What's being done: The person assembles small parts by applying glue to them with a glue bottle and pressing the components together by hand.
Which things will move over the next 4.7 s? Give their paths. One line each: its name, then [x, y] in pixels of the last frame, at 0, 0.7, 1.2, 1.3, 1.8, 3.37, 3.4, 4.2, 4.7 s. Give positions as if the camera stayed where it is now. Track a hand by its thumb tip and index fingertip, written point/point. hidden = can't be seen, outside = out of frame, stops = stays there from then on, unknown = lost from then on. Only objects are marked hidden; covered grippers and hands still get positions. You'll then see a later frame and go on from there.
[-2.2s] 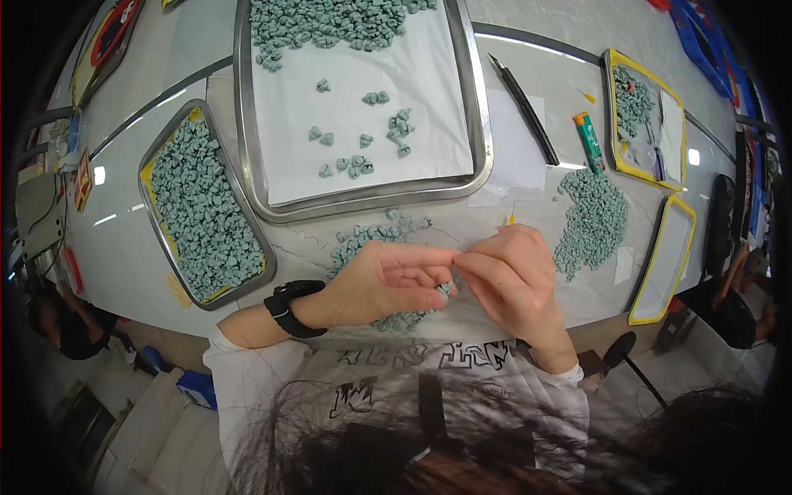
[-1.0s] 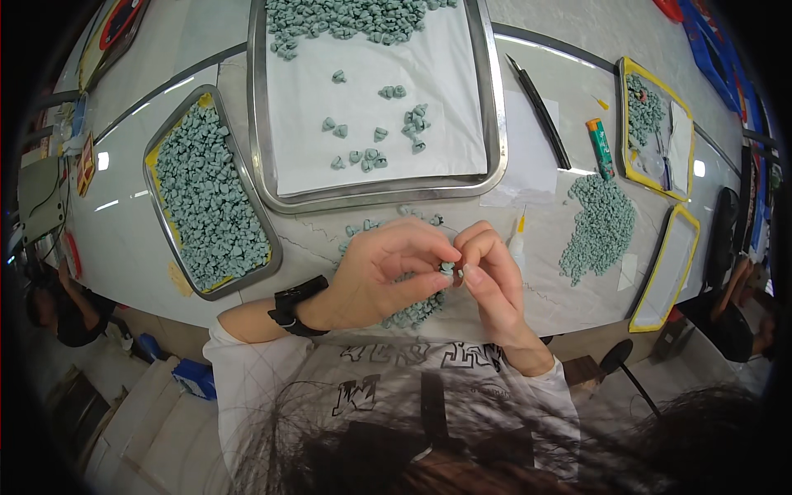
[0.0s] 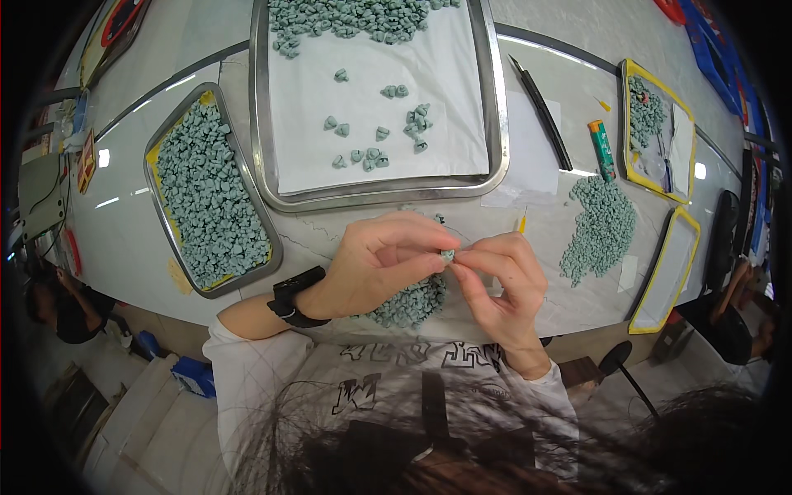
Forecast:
white glue bottle with yellow nozzle: [515, 254] [515, 254] [511, 266] [506, 263] [508, 295] [511, 332] [512, 333] [491, 260] [506, 256]
teal molded part: [448, 256] [423, 176] [430, 114] stops
teal molded part: hidden hidden hidden hidden hidden [453, 271] [453, 271] [446, 260] [457, 294]
left hand: [432, 265]/[449, 243] [420, 215]/[434, 180] [394, 201]/[412, 178] [393, 194]/[412, 173] [373, 221]/[387, 205] [437, 281]/[459, 259] [437, 281]/[459, 259] [433, 268]/[452, 248] [445, 305]/[467, 274]
right hand: [457, 267]/[463, 255] [475, 273]/[487, 248] [504, 298]/[509, 236] [504, 292]/[501, 240] [478, 288]/[497, 269] [484, 353]/[470, 302] [483, 356]/[471, 302] [509, 251]/[500, 225] [543, 251]/[553, 245]

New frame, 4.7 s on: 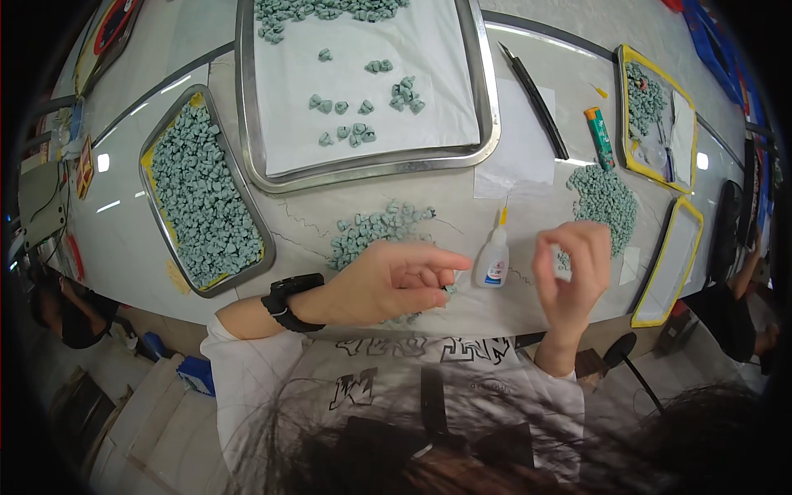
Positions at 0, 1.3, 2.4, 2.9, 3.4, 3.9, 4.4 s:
teal molded part: [449, 288] [438, 262] [434, 245] [426, 246] [427, 264] [424, 261] [421, 258]
left hand: [437, 300]/[460, 268] [423, 274]/[443, 254] [420, 254]/[437, 231] [415, 252]/[434, 232] [415, 273]/[435, 255] [401, 264]/[421, 249] [412, 264]/[423, 246]
right hand: [539, 243]/[548, 236] [446, 262]/[455, 259] [494, 285]/[497, 263] [654, 332]/[595, 339] [663, 340]/[576, 330] [612, 397]/[542, 381] [637, 445]/[515, 466]

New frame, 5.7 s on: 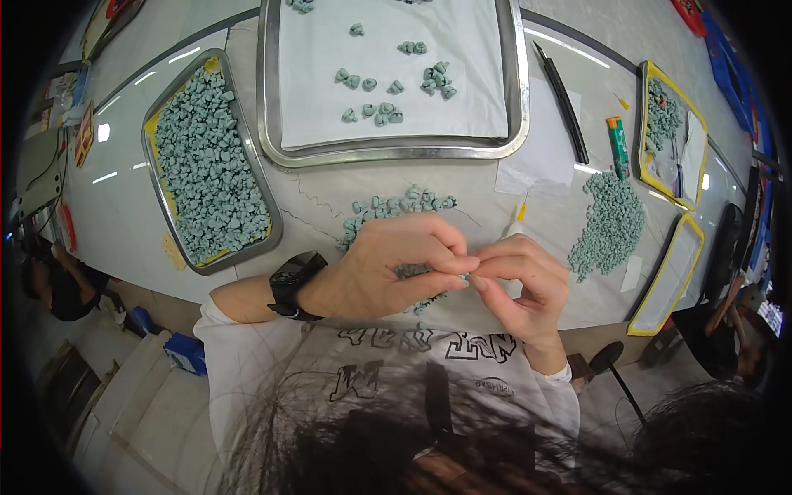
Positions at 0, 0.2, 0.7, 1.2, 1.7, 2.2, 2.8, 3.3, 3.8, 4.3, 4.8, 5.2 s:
white glue bottle with yellow nozzle: [514, 233] [514, 233] [509, 257] [515, 291] [543, 341] [545, 335] [551, 332] [505, 253] [528, 237] stops
teal molded part: [464, 275] [463, 271] [437, 100] stops
teal molded part: hidden hidden hidden hidden [466, 260] [468, 263] [466, 261] [461, 250] [468, 281] [467, 317] [468, 273] [466, 271]
tiny teal insert: hidden hidden hidden hidden hidden hidden hidden hidden hidden [478, 287] [483, 277] [471, 272]
left hand: [448, 282]/[468, 268] [450, 276]/[469, 261] [421, 215]/[439, 196] [408, 198]/[420, 192] [448, 273]/[467, 246] [447, 272]/[464, 239] [445, 272]/[461, 241] [441, 256]/[463, 232] [454, 289]/[478, 258] [453, 327]/[487, 287] [446, 285]/[474, 260] [445, 281]/[472, 262]
right hand: [477, 278]/[480, 269] [480, 273]/[482, 266] [507, 286]/[505, 236] [466, 278]/[494, 264] [479, 383]/[521, 312] [529, 376]/[500, 305] [526, 356]/[498, 298] [509, 257]/[500, 222] [576, 214]/[583, 211] [470, 293]/[491, 282] [482, 276]/[483, 276] [472, 269]/[475, 270]

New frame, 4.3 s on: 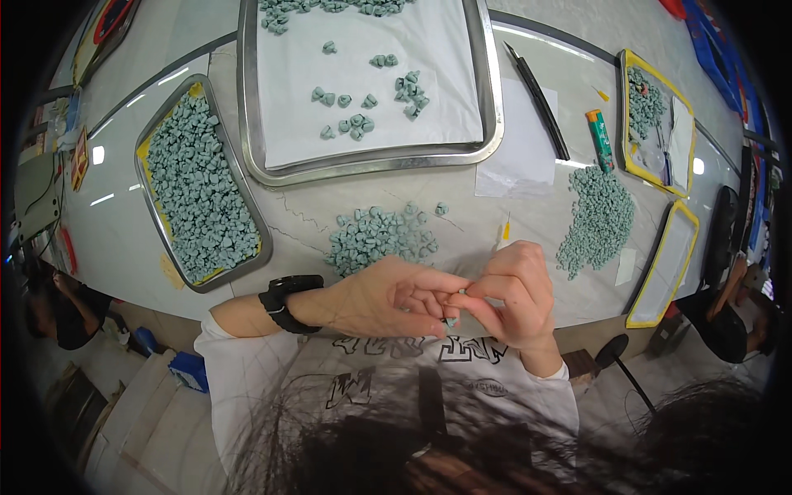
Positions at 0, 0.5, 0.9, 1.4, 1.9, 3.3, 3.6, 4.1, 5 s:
white glue bottle with yellow nozzle: [500, 247] [500, 247] [500, 247] [500, 247] [500, 247] [500, 332] [506, 334] [509, 334] [486, 264]
teal molded part: [450, 322] [448, 279] [446, 277] [442, 263] [427, 243] [374, 122] stops
teal molded part: [442, 209] [442, 209] [442, 209] [442, 209] [442, 209] [439, 249] [444, 256] [448, 268] [437, 249]
tiny teal insert: [462, 292] [465, 282] [453, 278] [447, 263] hidden hidden hidden hidden hidden
left hand: [439, 332]/[472, 291] [429, 292]/[454, 266] [429, 288]/[453, 268] [425, 276]/[444, 248] [407, 253]/[420, 226] [430, 257]/[450, 236] [430, 263]/[452, 243] [434, 280]/[457, 256] [424, 253]/[444, 234]
right hand: [455, 299]/[474, 287] [463, 281]/[466, 281] [454, 275]/[457, 275] [449, 274]/[459, 262] [461, 272]/[470, 263] [452, 364]/[486, 308] [493, 380]/[482, 301] [497, 358]/[475, 299] [492, 255]/[483, 221]

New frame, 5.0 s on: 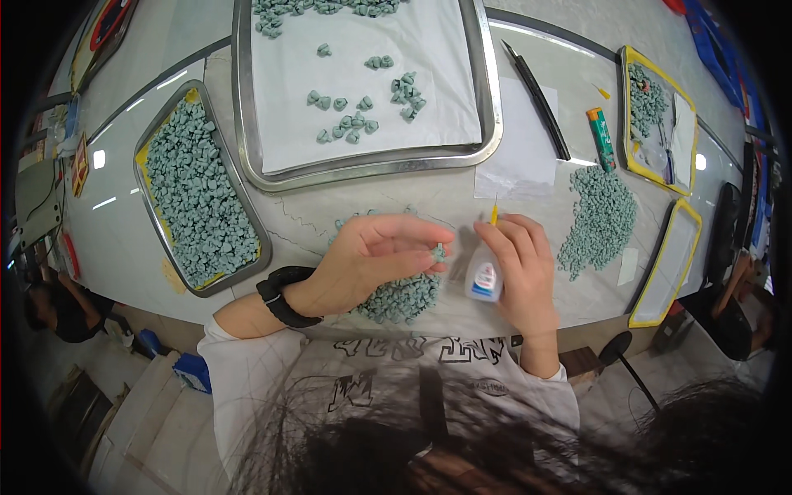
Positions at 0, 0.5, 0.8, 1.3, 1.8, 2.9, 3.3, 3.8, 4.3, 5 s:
white glue bottle with yellow nozzle: [486, 269] [487, 247] [487, 247] [487, 247] [487, 247] [487, 247] [487, 247] [480, 262] [504, 333] [504, 341]
teal molded part: [438, 252] [445, 261] [453, 302] [446, 287] [439, 271] [435, 252] [395, 132] [316, 41] stops
tiny teal insert: hidden hidden hidden hidden [456, 284] [439, 252] hidden hidden hidden hidden
left hand: [424, 257]/[444, 238] [429, 264]/[451, 244] [439, 313]/[469, 279] [435, 319]/[452, 306] [426, 287]/[446, 259] [418, 258]/[438, 241] [396, 192]/[398, 146] [405, 220]/[419, 213] [430, 285]/[445, 264] [429, 281]/[451, 255]
right hand: [493, 257]/[484, 224] [579, 198]/[582, 189] [487, 280]/[494, 275] [450, 296]/[460, 285] [460, 276]/[459, 277] [449, 256]/[452, 251] [483, 265]/[503, 236] [486, 296]/[473, 249] [456, 351]/[493, 305] [474, 375]/[465, 301]

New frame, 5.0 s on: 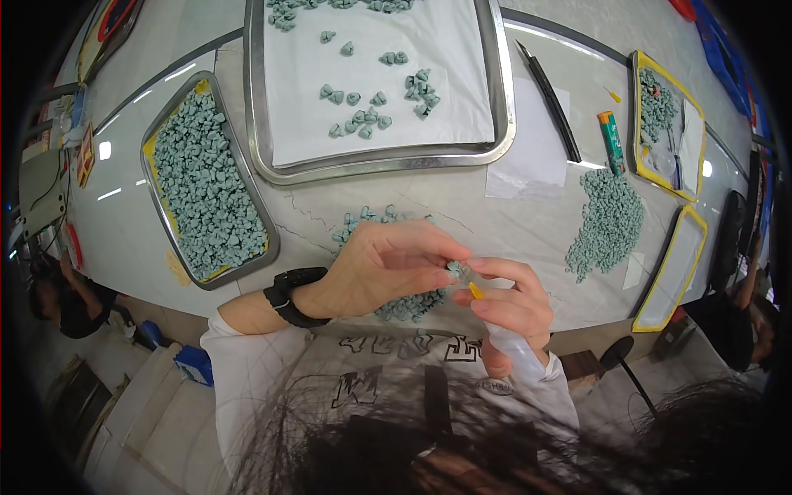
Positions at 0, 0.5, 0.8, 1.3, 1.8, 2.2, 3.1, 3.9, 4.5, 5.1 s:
white glue bottle with yellow nozzle: [512, 343] [515, 338] [516, 339] [492, 267] [504, 242] stops
teal molded part: [455, 269] [455, 267] [455, 267] [450, 260] [451, 263] [454, 286] hidden [451, 263] [447, 262] [443, 251]
tiny teal insert: hidden hidden hidden hidden hidden hidden [460, 270] [462, 274] [454, 262] [446, 251]
left hand: [437, 280]/[460, 255] [437, 279]/[462, 254] [436, 278]/[460, 254] [437, 266]/[455, 246] [437, 267]/[456, 248] [444, 294]/[465, 270] [445, 312]/[471, 268] [433, 274]/[452, 246] [429, 270]/[448, 250] [428, 259]/[445, 242]
right hand: [480, 376]/[473, 302] [493, 355]/[476, 296] [498, 352]/[478, 297] [499, 255]/[498, 226] [587, 215]/[593, 211] [579, 214]/[583, 213] [471, 283]/[475, 276] [466, 273]/[467, 269] [456, 260]/[461, 260] [455, 259]/[460, 254]

